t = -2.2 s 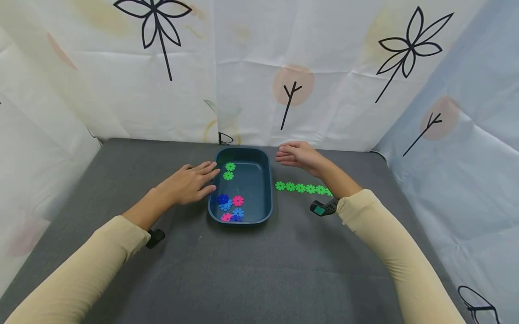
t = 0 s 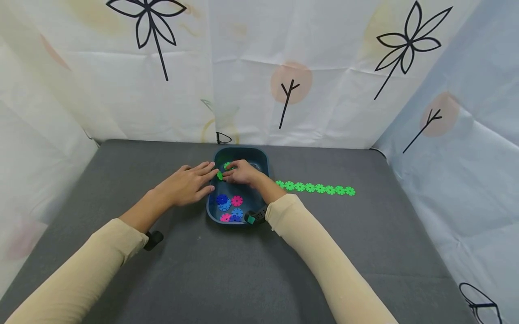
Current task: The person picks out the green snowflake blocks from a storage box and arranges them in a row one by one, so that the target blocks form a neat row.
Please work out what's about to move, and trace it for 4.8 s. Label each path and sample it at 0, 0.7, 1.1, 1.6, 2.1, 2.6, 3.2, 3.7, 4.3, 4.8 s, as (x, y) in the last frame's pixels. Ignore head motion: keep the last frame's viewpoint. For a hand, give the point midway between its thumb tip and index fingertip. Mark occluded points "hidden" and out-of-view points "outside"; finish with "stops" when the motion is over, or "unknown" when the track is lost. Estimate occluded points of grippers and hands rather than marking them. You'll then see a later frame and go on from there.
green snowflake block: (221, 176) (218, 176) (218, 174) (231, 169) (278, 169) (333, 174) (365, 189) (362, 192) stops
right hand: (223, 175) (218, 175) (218, 174) (233, 167) (280, 166) (335, 172) (367, 186) (367, 191) (367, 186) unknown

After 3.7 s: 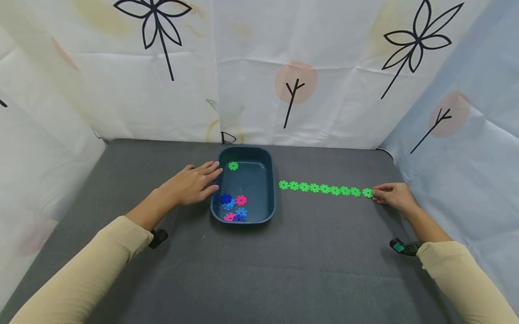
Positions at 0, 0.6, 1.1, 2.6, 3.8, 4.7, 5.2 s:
green snowflake block: (234, 166) (234, 166) (234, 166) (234, 166) (224, 165) (227, 183) (226, 187)

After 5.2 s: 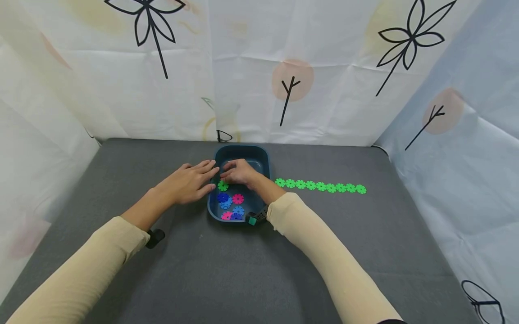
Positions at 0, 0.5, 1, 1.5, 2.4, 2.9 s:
green snowflake block: (222, 185) (228, 180) (266, 165) (320, 167) (373, 189) (371, 190)
right hand: (220, 174) (226, 170) (267, 155) (325, 159) (381, 182) (380, 184)

